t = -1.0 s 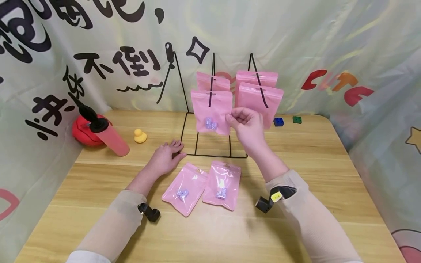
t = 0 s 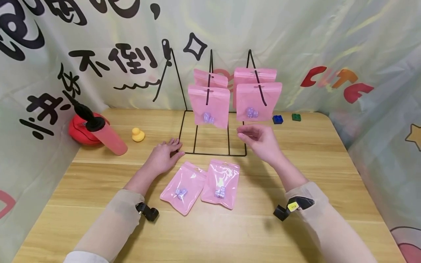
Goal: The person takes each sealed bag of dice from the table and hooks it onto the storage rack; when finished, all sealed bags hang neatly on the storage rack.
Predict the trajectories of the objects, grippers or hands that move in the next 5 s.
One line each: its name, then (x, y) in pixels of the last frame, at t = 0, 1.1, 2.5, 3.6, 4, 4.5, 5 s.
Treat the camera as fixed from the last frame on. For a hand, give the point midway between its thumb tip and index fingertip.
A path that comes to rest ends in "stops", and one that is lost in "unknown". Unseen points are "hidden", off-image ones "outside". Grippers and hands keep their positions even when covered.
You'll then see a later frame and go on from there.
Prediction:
pink sealed bag of dice: (184, 188) (184, 188) (184, 189) (179, 168) (170, 152) (160, 133) (158, 120)
left hand: (186, 148) (185, 146) (181, 176) (170, 162) (159, 146) (147, 127) (144, 115)
right hand: (241, 133) (244, 150) stops

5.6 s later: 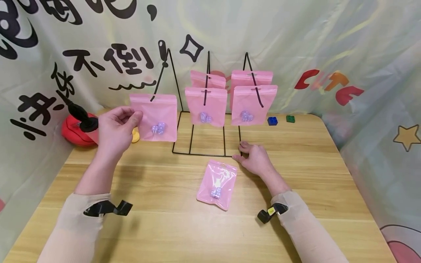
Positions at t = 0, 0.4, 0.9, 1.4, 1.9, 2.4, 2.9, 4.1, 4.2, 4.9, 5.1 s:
pink sealed bag of dice: (155, 118) (161, 105) (164, 96) (165, 90) stops
left hand: (144, 111) (150, 99) (153, 91) (155, 86) (152, 86) (142, 105) (162, 130) (206, 171) (208, 173) (212, 176) (211, 175)

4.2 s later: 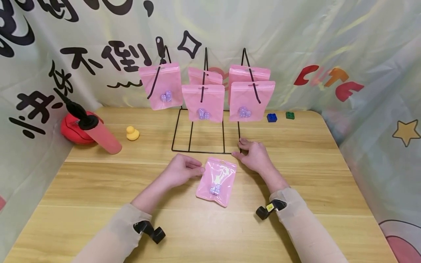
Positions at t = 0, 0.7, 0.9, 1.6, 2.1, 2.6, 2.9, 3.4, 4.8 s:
pink sealed bag of dice: (216, 182) (217, 181) (217, 179) (211, 166) (193, 150) (173, 136) (161, 128) (155, 119) hidden
left hand: (206, 170) (211, 173) (210, 172) (200, 162) (180, 149) (159, 135) (147, 128) (141, 121) unknown

